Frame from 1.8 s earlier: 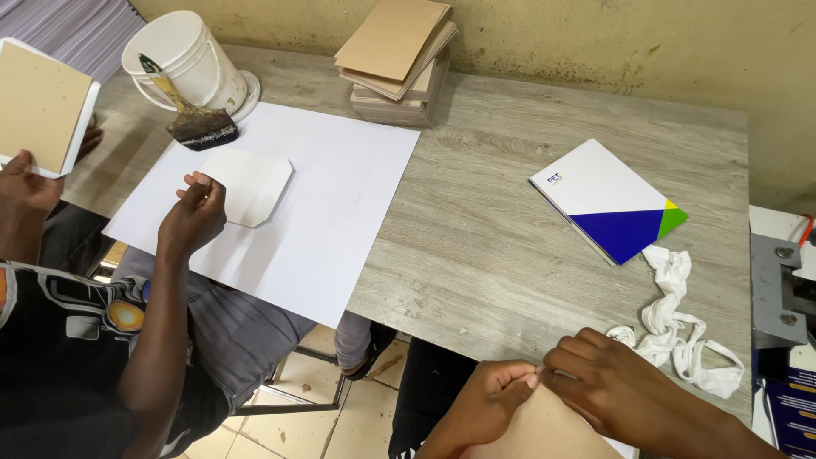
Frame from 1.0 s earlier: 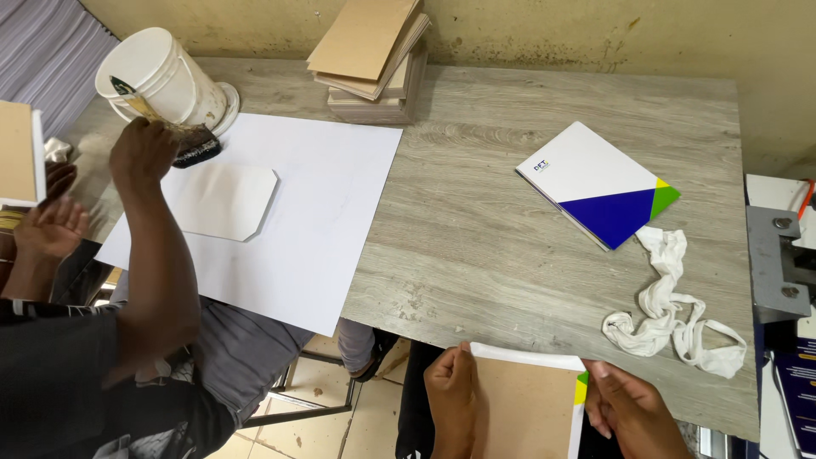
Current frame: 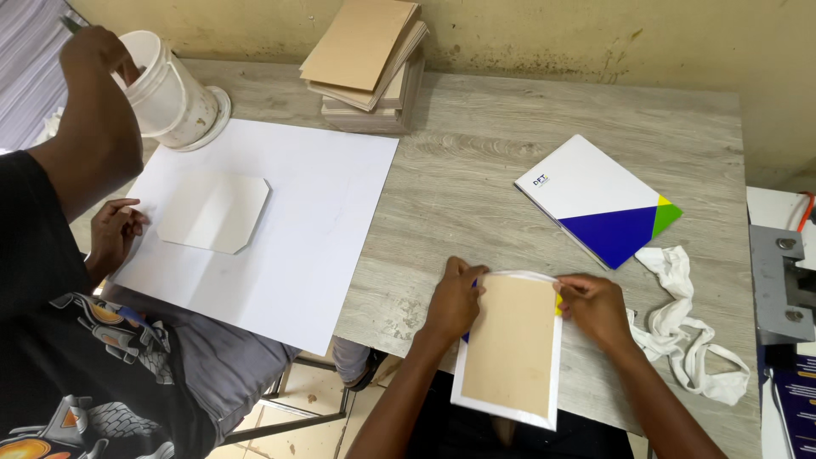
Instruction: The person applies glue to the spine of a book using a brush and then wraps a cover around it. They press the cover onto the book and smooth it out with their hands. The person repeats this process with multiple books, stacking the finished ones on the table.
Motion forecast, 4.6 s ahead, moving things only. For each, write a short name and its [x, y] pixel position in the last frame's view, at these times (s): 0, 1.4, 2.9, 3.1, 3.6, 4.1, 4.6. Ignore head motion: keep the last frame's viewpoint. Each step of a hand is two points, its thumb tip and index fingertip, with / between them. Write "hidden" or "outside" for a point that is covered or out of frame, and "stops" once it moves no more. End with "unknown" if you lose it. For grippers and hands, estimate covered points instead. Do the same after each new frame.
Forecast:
cardboard panel with colored paper edges: [510, 347] [499, 375] [504, 353] [494, 354] [485, 349] [534, 396] [529, 403]
white cloth rag: [678, 325] [585, 283] [675, 309] [720, 321] [723, 328] stops
left hand: [480, 289]/[485, 270] [519, 334]/[517, 323] [455, 332]/[464, 311] [397, 366]/[405, 371] [410, 357]/[429, 356] [457, 383]/[466, 362] [438, 368]/[452, 376]
right hand: [557, 285]/[549, 285] [491, 278]/[488, 277] [607, 345]/[600, 345] [652, 348]/[656, 358] [550, 316]/[546, 303] [583, 304]/[571, 324] [598, 327]/[576, 347]

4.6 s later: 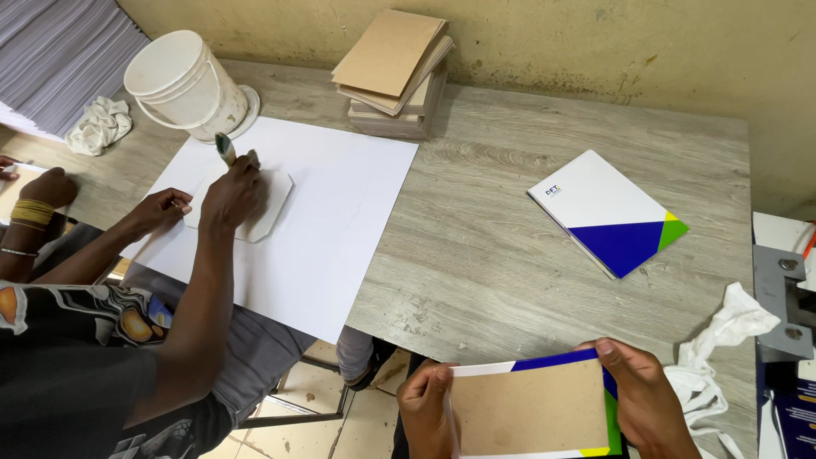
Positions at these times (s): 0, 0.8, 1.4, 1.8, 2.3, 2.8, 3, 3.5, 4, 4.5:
cardboard panel with colored paper edges: [530, 408] [579, 321] [615, 221] [599, 231] [552, 325] [541, 337] [545, 339] [539, 343] hidden hidden
stack of white, blue and green covers: [607, 213] [607, 213] [611, 223] [596, 233] [551, 326] [539, 337] [545, 339] [544, 329] [540, 338] [538, 339]
left hand: [446, 366]/[457, 375] [474, 337]/[501, 344] [583, 149]/[558, 158] [578, 174]/[556, 202] [498, 307]/[491, 308] [480, 357]/[489, 336] [484, 372]/[492, 338] [456, 318]/[474, 304] [468, 335]/[467, 292] [451, 335]/[441, 281]
right hand: [601, 340]/[578, 358] [680, 296]/[662, 308] [679, 245]/[671, 240] [669, 247]/[661, 238] [611, 311]/[600, 304] [597, 314]/[589, 308] [607, 320]/[601, 309] [617, 347]/[623, 325] [617, 354]/[607, 310] [614, 340]/[609, 305]

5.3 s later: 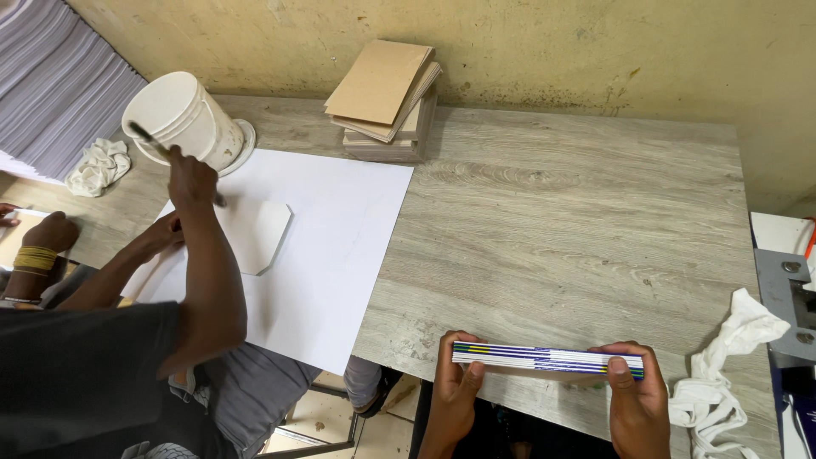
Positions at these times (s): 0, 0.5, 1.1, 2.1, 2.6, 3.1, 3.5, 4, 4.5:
cardboard panel with colored paper edges: hidden hidden hidden hidden [538, 372] [534, 360] [531, 351] [527, 339] [506, 331]
stack of white, blue and green covers: [546, 361] [547, 361] [545, 361] [547, 361] [546, 364] [530, 344] [530, 335] [532, 328] [513, 328]
left hand: [477, 360]/[478, 342] [468, 355]/[477, 340] [463, 350]/[478, 348] [467, 347]/[479, 341] [437, 355]/[469, 331] [483, 347]/[458, 311] [484, 343]/[469, 307] [481, 354]/[488, 325] [486, 375]/[490, 346]
right hand: [618, 359]/[606, 352] [621, 359]/[608, 351] [614, 360]/[604, 353] [581, 382]/[595, 393] [546, 404]/[549, 385] [552, 364]/[545, 379] [548, 359]/[585, 387] [555, 357]/[550, 339] [608, 412]/[566, 352]

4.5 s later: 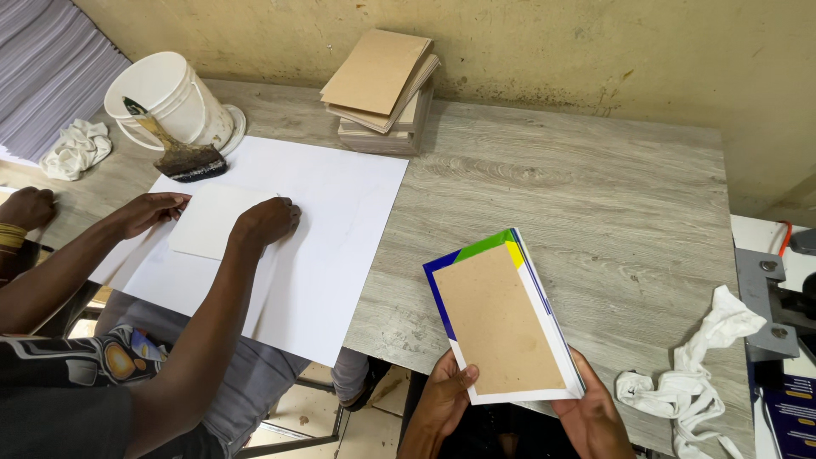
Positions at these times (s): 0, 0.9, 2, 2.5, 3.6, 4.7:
stack of white, blue and green covers: [504, 319] [519, 352] [535, 350] [534, 350] [525, 354] [538, 357]
left hand: [477, 365]/[480, 337] [458, 345]/[452, 322] [430, 357]/[464, 328] [459, 349]/[464, 332] [464, 354]/[443, 314] [492, 357]/[494, 346]
right hand: [596, 398]/[555, 342] [583, 379]/[566, 351] [602, 369]/[587, 342] [598, 370]/[589, 343] [587, 381]/[584, 358] [558, 370]/[555, 354]

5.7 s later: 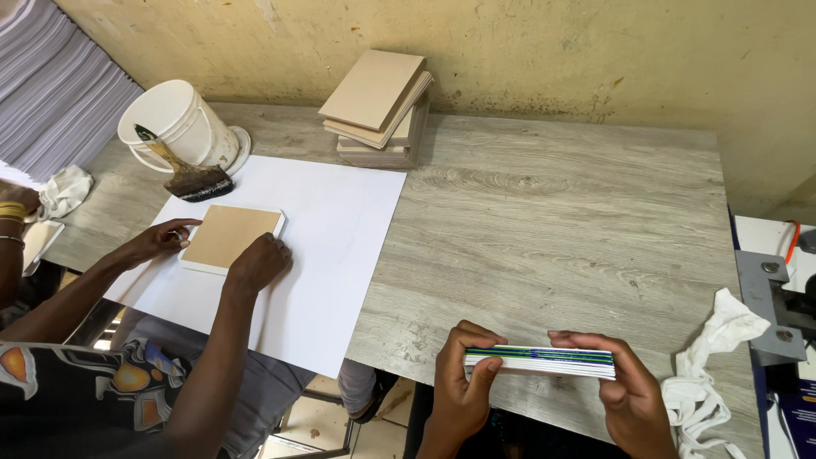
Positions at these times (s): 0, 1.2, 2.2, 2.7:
left hand: [494, 351]/[494, 345] [517, 375]/[497, 369] [561, 393]/[506, 371] [498, 383]/[510, 358]
right hand: [613, 394]/[571, 338] [570, 389]/[564, 353] [575, 392]/[561, 357] [573, 398]/[561, 366]

